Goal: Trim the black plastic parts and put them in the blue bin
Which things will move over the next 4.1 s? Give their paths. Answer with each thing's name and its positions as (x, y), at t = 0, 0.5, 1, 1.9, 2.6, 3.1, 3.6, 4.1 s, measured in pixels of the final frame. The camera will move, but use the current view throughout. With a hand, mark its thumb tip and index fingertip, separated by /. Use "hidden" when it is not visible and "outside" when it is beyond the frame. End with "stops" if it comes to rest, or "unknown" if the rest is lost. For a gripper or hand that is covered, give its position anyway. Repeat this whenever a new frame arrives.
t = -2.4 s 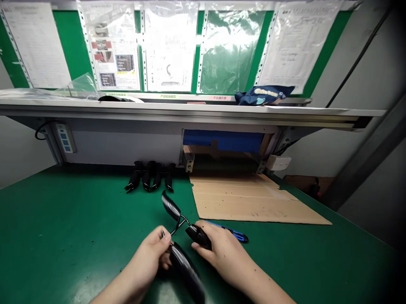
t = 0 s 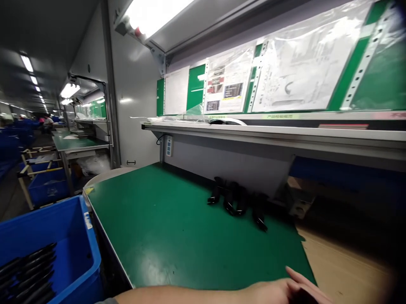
left hand: outside (270, 268)/(284, 278) outside outside unknown

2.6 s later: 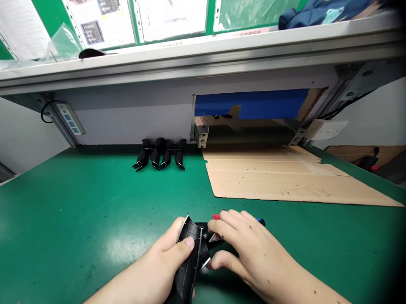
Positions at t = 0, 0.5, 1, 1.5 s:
blue utility knife: (254, 223) (265, 226) (263, 225) (261, 224)
pair of curved black plastic parts: (193, 262) (190, 254) (193, 258) (190, 256)
right hand: (210, 256)/(212, 238) (206, 247)/(221, 244) (204, 251)/(226, 263) (206, 241)/(220, 245)

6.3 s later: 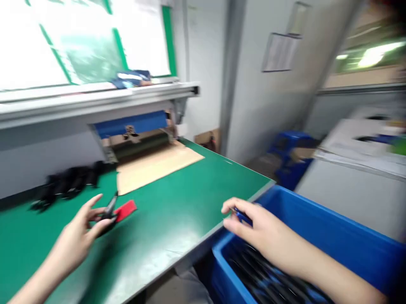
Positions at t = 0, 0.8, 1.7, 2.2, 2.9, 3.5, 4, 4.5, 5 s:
blue utility knife: (242, 217) (102, 185) (89, 208) (114, 201) (87, 202) (110, 192) (88, 207) (93, 207) (99, 206)
curved black plastic part: (109, 208) (37, 215) (45, 217) (46, 216) (41, 219) (32, 229) stops
curved black plastic part: (105, 224) hidden hidden (98, 221) (70, 216) (65, 217) (65, 217) (62, 216) (67, 215)
right hand: (224, 219)/(224, 217) (68, 209)/(88, 206) (70, 217)/(98, 213) (106, 213)/(106, 209) (75, 217)/(83, 200) (75, 216)/(97, 215) (73, 211)/(92, 214) (70, 210)/(90, 219) (85, 209)/(88, 210)

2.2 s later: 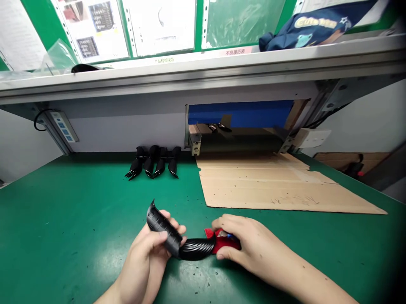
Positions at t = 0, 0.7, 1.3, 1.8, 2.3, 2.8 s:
blue utility knife: (228, 236) (214, 236) (251, 238) (216, 248) (228, 256) (243, 267)
curved black plastic part: (164, 230) (161, 233) (155, 249) (159, 254) (159, 253) (155, 246)
curved black plastic part: (197, 248) (183, 238) (180, 239) (180, 239) (179, 237) (178, 232)
left hand: (167, 228)/(168, 218) (181, 238)/(186, 221) (176, 246)/(175, 223) (174, 243)/(173, 221) (173, 241)/(171, 220) (173, 234)/(171, 216)
right hand: (215, 249)/(216, 242) (203, 263)/(200, 223) (202, 258)/(212, 254) (209, 258)/(212, 255) (210, 259)/(212, 266) (213, 251)/(214, 252)

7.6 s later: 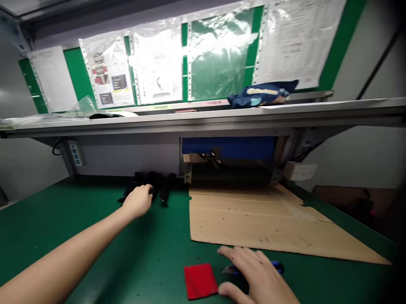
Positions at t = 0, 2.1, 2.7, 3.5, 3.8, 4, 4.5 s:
blue utility knife: (254, 269) (278, 282) stops
red sanding pad: (200, 280) (201, 280) (193, 244) (190, 248) (180, 259) (193, 248) (177, 260)
sprue with four black plastic parts: (213, 160) (213, 160) (147, 237) (141, 261) (147, 273) (143, 268) (149, 273)
right hand: (221, 274)/(217, 254) (207, 287)/(200, 257) (200, 230)/(192, 225) (189, 260)/(185, 239) (183, 269)/(178, 246) (191, 256)/(189, 236) (177, 282)/(164, 263)

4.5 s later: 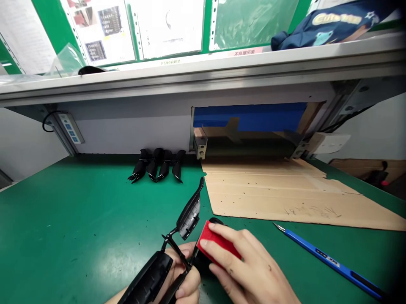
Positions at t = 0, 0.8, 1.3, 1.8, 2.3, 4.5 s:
red sanding pad: (217, 243) (205, 255) (203, 259) (215, 252) (226, 245) (214, 258)
sprue with four black plastic parts: (178, 251) (180, 254) (179, 254) (180, 259) (182, 260) (185, 247)
left hand: (193, 243)/(178, 288) (190, 242)/(189, 269) (191, 243)/(194, 265) (188, 242)/(192, 274) (192, 245)/(181, 278) (175, 232)/(167, 250)
right hand: (220, 266)/(202, 247) (215, 266)/(196, 252) (219, 262)/(200, 248) unknown

